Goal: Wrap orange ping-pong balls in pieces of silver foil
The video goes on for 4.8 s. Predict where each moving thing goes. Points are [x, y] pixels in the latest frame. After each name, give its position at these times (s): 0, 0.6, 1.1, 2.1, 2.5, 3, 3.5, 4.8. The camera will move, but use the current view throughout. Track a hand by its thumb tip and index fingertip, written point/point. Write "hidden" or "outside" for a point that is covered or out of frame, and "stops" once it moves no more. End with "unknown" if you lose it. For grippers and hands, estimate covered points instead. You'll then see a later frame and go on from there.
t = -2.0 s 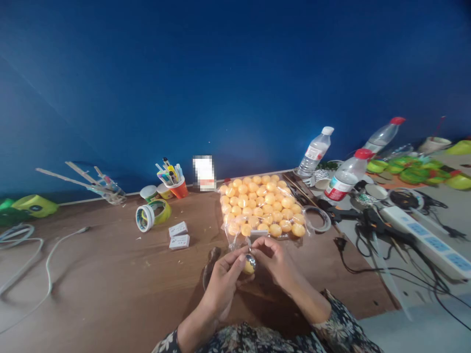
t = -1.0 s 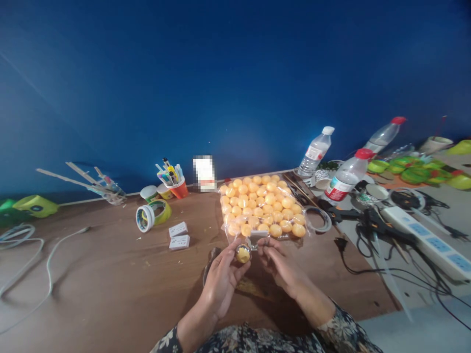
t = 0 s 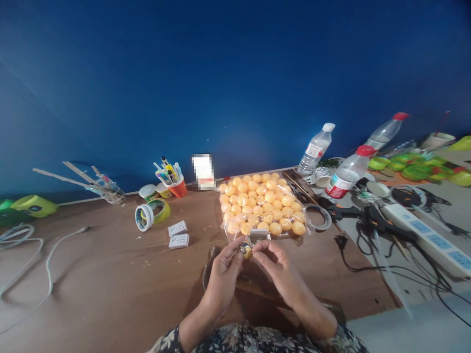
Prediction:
left hand: [243, 251]/[243, 238] [245, 254]/[245, 240] [245, 255]/[246, 240] [246, 256]/[250, 242] [245, 256]/[250, 242] [245, 255]/[250, 242] [246, 254]/[251, 241] [247, 258]/[253, 244]
right hand: [254, 251]/[254, 254] [253, 253]/[253, 256] [254, 253]/[253, 259] [254, 254]/[253, 259] [254, 255]/[253, 260] [254, 256]/[254, 259] [254, 257]/[254, 258] [253, 258]/[263, 260]

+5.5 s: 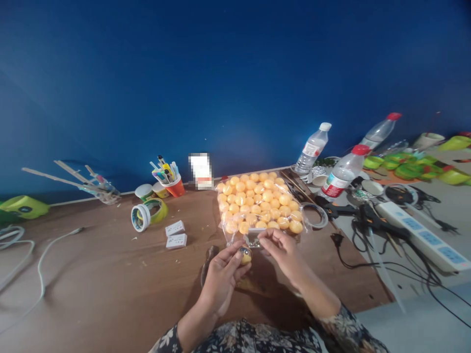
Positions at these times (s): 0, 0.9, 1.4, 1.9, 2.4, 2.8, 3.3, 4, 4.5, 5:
left hand: [242, 252]/[242, 242] [234, 251]/[238, 243] [234, 252]/[238, 244] [235, 252]/[236, 241] [233, 249]/[235, 241] [234, 249]/[235, 241] [234, 247]/[236, 240] [235, 246]/[237, 239] [239, 247]/[238, 240] [242, 251]/[240, 241]
right hand: [259, 238]/[259, 240] [261, 240]/[261, 247] [258, 241]/[259, 248] [259, 245]/[259, 247] [264, 239]/[261, 242] [258, 239]/[255, 241] [256, 244]/[259, 247] [257, 245]/[260, 252] [255, 248]/[255, 253] [251, 254]/[252, 260]

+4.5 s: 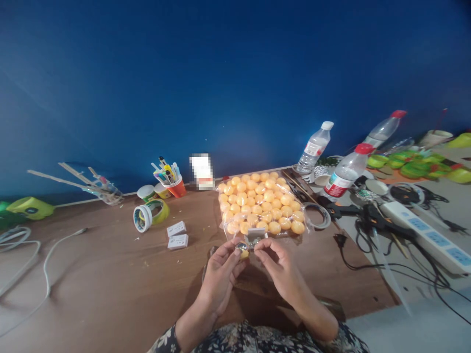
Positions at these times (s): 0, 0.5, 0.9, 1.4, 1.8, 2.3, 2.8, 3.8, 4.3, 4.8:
left hand: [240, 248]/[239, 240] [243, 252]/[241, 242] [245, 251]/[243, 242] [246, 253]/[244, 242] [246, 253]/[245, 243] [246, 253]/[245, 242] [247, 253]/[245, 241] [249, 256]/[247, 243] [248, 257]/[248, 244] [244, 252]/[242, 243]
right hand: [256, 249]/[257, 254] [252, 255]/[253, 261] [251, 257]/[251, 261] [250, 257]/[251, 262] [251, 257]/[251, 262] [251, 257]/[250, 261] [251, 258]/[252, 265] [252, 257]/[252, 263] [250, 256]/[258, 262] [250, 253]/[250, 254]

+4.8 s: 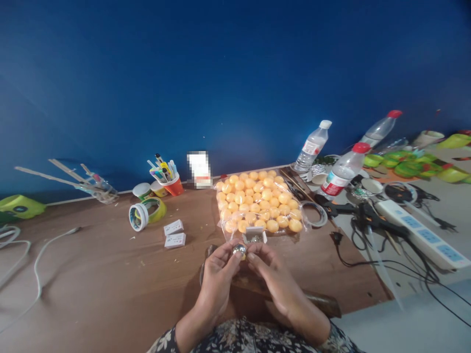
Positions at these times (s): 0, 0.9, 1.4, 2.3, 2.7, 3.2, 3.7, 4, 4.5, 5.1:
orange ping-pong ball partly covered in silver: [240, 252] [229, 255] [233, 256] [236, 252] [238, 251] [240, 250] stops
left hand: [242, 251]/[240, 242] [226, 251]/[228, 243] [230, 251]/[231, 243] [234, 247]/[235, 240] [234, 246]/[236, 238] [236, 246]/[237, 238] [241, 247]/[242, 239] stops
right hand: [249, 252]/[249, 252] [261, 243]/[253, 245] [258, 238]/[257, 242] [253, 237]/[254, 239] [250, 252]/[247, 253] [250, 253]/[248, 256] [248, 255]/[249, 259] [250, 254]/[249, 259] stops

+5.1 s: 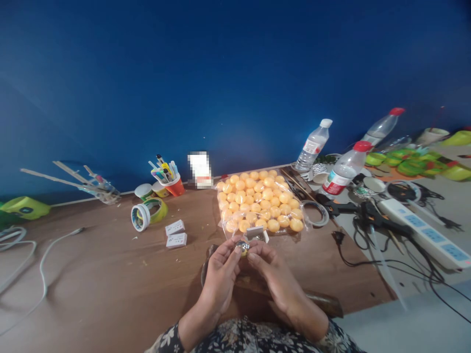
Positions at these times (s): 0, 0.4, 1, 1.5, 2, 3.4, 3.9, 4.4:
orange ping-pong ball partly covered in silver: [244, 249] [244, 250] [245, 252] [243, 249] [243, 252] [234, 252] [245, 257] [245, 258]
left hand: [241, 247]/[242, 239] [242, 250]/[243, 240] [245, 254]/[246, 242] [237, 247]/[241, 239] [241, 249]/[240, 242] [231, 245]/[233, 240] [243, 250]/[246, 242] [244, 252]/[247, 242]
right hand: [249, 254]/[247, 256] [249, 257]/[249, 261] [248, 257]/[251, 263] [248, 250]/[250, 251] [244, 253]/[245, 250] [261, 237]/[260, 244] [253, 242]/[249, 248] [251, 243]/[248, 242]

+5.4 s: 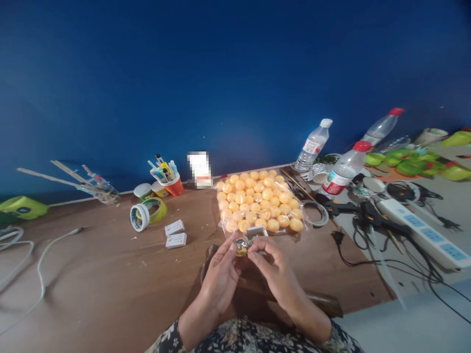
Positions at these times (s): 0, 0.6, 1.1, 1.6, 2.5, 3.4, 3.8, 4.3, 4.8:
left hand: [236, 243]/[237, 231] [241, 245]/[242, 233] [240, 245]/[242, 232] [240, 246]/[242, 233] [241, 246]/[243, 235] [241, 247]/[243, 236] [242, 249]/[243, 237] [243, 251]/[245, 237] [239, 246]/[242, 234]
right hand: [250, 252]/[251, 258] [249, 252]/[248, 250] [249, 252]/[247, 249] [250, 254]/[246, 250] [250, 252]/[247, 249] [250, 253]/[246, 250] [251, 253]/[249, 258] [250, 254]/[257, 257] [249, 250]/[250, 248]

